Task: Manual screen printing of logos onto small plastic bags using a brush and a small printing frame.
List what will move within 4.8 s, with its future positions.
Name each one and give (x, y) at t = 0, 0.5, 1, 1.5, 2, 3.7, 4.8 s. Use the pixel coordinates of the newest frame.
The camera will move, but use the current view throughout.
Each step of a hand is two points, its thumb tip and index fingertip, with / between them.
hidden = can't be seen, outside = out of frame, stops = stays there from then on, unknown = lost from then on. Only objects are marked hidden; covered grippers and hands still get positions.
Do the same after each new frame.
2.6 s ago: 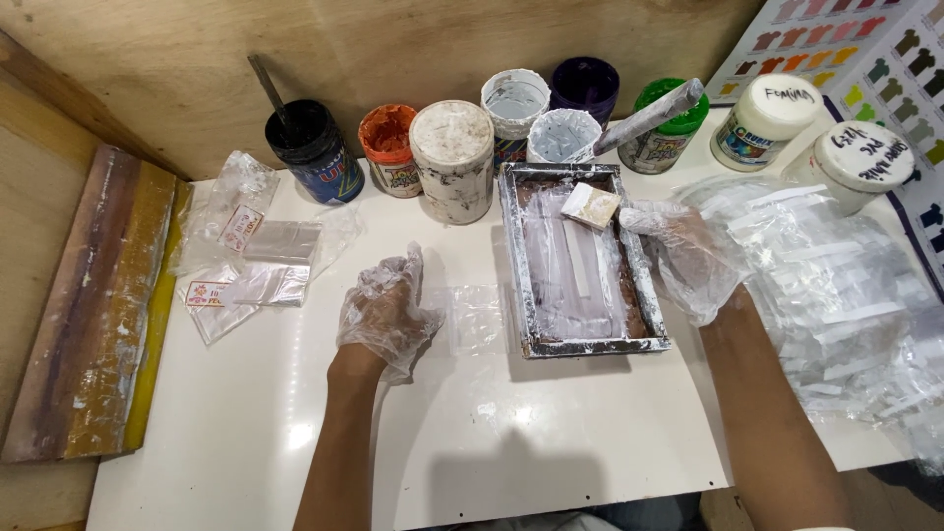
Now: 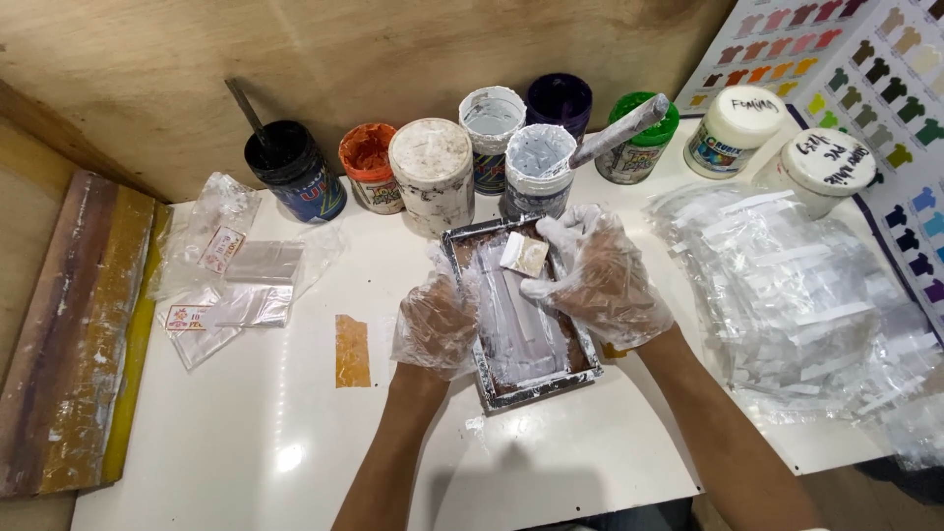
small screen printing frame: (519, 313) (512, 309) (458, 296) (528, 322) (544, 327) stops
small wooden squeegee: (524, 254) (539, 245) (579, 215) (569, 227) (562, 237) (530, 282) (524, 284)
left hand: (478, 303)/(464, 311) (430, 289)/(418, 287) (416, 272)/(383, 269) (476, 305)/(456, 295) (487, 334)/(480, 325) (490, 333)/(486, 327) (496, 332)/(487, 329)
right hand: (529, 281)/(544, 227) (526, 281)/(537, 227) (584, 243)/(583, 200) (582, 231)/(584, 213) (571, 233)/(574, 219) (559, 285)/(555, 294) (530, 304)/(547, 311)

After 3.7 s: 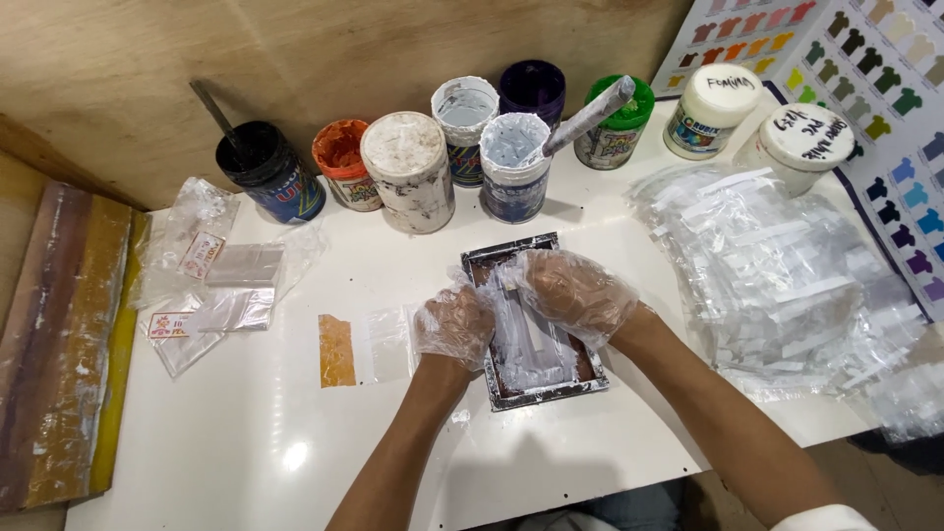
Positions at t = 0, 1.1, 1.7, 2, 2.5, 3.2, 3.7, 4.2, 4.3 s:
small wooden squeegee: (509, 274) (506, 277) (524, 314) (529, 353) (539, 305) (539, 286) (527, 274) (520, 247) (519, 246)
right hand: (537, 276)/(534, 285) (514, 296)/(530, 302) (600, 282)/(598, 274) (549, 334)/(545, 349) (535, 306)/(546, 317) (558, 288)/(568, 303) (545, 269)/(556, 271) (517, 252)/(529, 242) (514, 251)/(527, 239)

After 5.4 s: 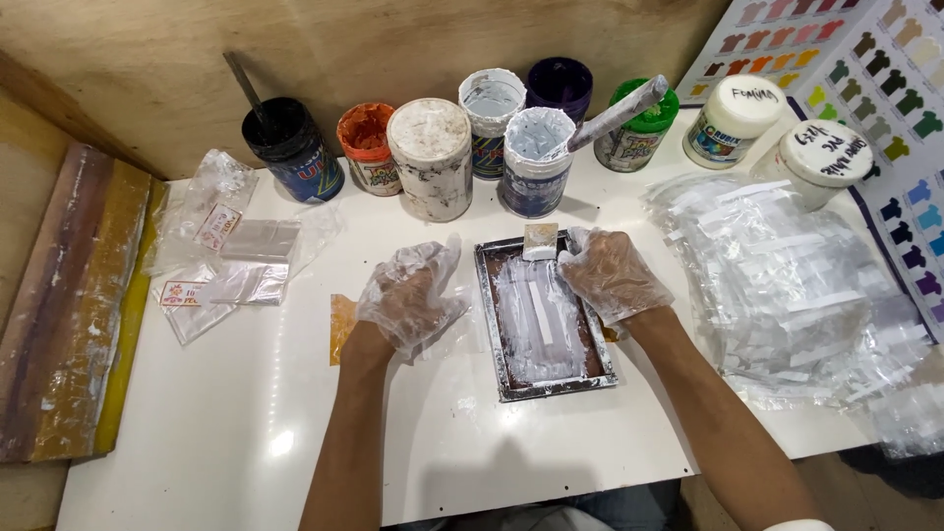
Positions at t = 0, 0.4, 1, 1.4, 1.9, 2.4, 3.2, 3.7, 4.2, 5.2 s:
small screen printing frame: (543, 316) (550, 307) (625, 271) (611, 279) (555, 309) (544, 314) (538, 388) (516, 437) stops
small wooden squeegee: (541, 240) (550, 230) (633, 193) (613, 203) (553, 232) (542, 238) (477, 341) (427, 419) stops
clear plastic bag with white printed stripes: (466, 324) (466, 324) (466, 324) (466, 324) (466, 324) (466, 324) (466, 324) (466, 324) (459, 318) (488, 309)
left hand: (445, 269)/(433, 245) (461, 299)/(459, 244) (459, 297)/(454, 245) (472, 297)/(446, 243) (494, 287)/(482, 263) (480, 272)/(455, 280) (408, 233)/(390, 236) (423, 249)/(413, 248) (438, 277)/(429, 249) (457, 301)/(453, 287)
right hand: (564, 261)/(581, 268) (577, 253)/(588, 258) (669, 215)/(677, 231) (646, 226)/(651, 215) (602, 246)/(600, 240) (578, 264)/(589, 261) (500, 312)/(500, 309) (466, 396)/(468, 395) (480, 265)/(483, 282) (552, 207)/(540, 229)

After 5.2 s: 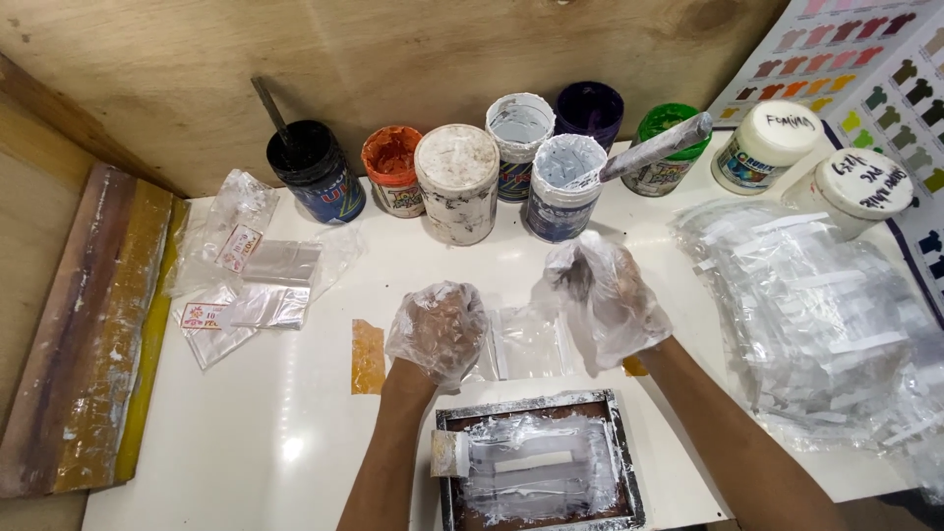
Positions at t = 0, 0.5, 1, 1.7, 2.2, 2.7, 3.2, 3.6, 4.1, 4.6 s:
clear plastic bag with white printed stripes: (513, 339) (515, 339) (498, 329) (473, 301) (499, 284) (550, 287) (613, 284) (748, 262) (882, 246) (897, 246)
left hand: (478, 325)/(473, 310) (476, 315)/(480, 291) (474, 296)/(477, 260) (431, 261)/(422, 241) (458, 261)/(444, 255) (519, 300)/(506, 277) (578, 315)/(572, 283) (698, 304)/(685, 265) (854, 290)/(823, 246) (870, 297)/(838, 247)
right hand: (583, 238)/(570, 261) (577, 245)/(571, 277) (562, 353)/(535, 364) (509, 361)/(493, 359) (588, 258)/(539, 237) (642, 246)/(571, 241) (714, 239)/(635, 212) (931, 198)/(836, 152) outside outside/(885, 174)

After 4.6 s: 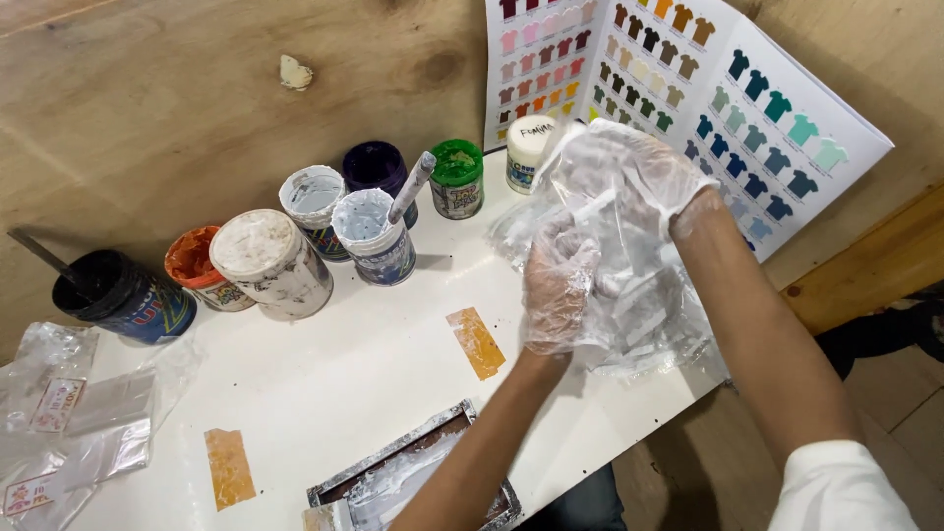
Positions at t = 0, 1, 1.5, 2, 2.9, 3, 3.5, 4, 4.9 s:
clear plastic bag with white printed stripes: (593, 207) (602, 220) (616, 206) (615, 256) (596, 271) stops
left hand: (595, 249)/(571, 219) (604, 274)/(587, 257) (646, 280)/(635, 250) (676, 312)/(657, 307) (646, 309)/(650, 320) (595, 321)/(595, 295) (438, 321)/(412, 274) (370, 349)/(370, 334) (219, 336)/(201, 334)
right hand: (604, 119)/(567, 158) (585, 156)/(589, 128) (603, 127)/(602, 94) (578, 193)/(580, 187) (561, 130)/(553, 133) (565, 113)/(542, 133) (450, 183)/(435, 210) (437, 194)/(366, 167) (261, 239)/(265, 259)

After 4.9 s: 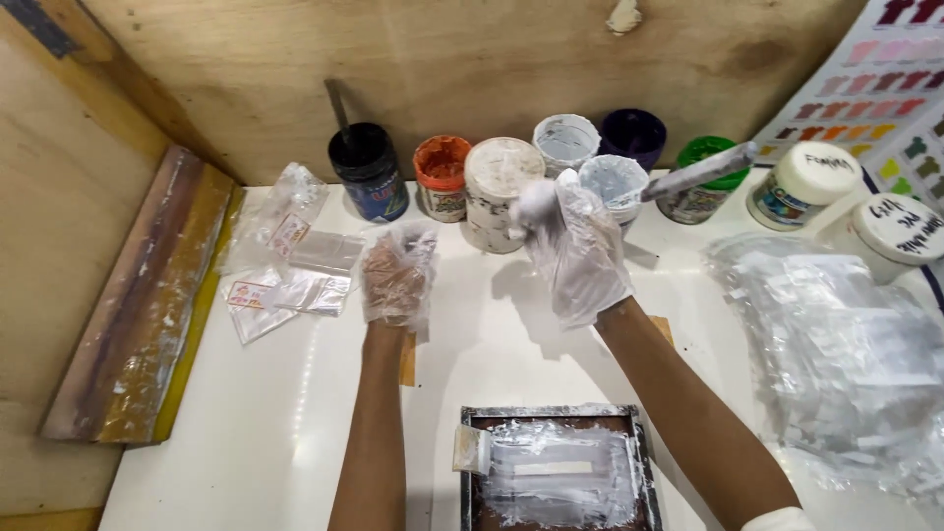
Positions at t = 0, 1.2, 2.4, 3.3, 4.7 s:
labelled packet of clear plastic bags: (288, 294) (283, 291) (268, 281) (223, 284) (291, 286)
blank clear plastic bag: hidden (356, 255) (337, 176) (426, 121) (598, 212)
left hand: (437, 243)/(421, 233) (300, 272)/(305, 286) (253, 274)/(245, 278) (182, 342)/(178, 315) (278, 251)/(263, 245)
right hand: (560, 174)/(551, 195) (364, 245)/(365, 246) (361, 193)/(359, 195) (547, 56)/(532, 52) (609, 208)/(615, 220)

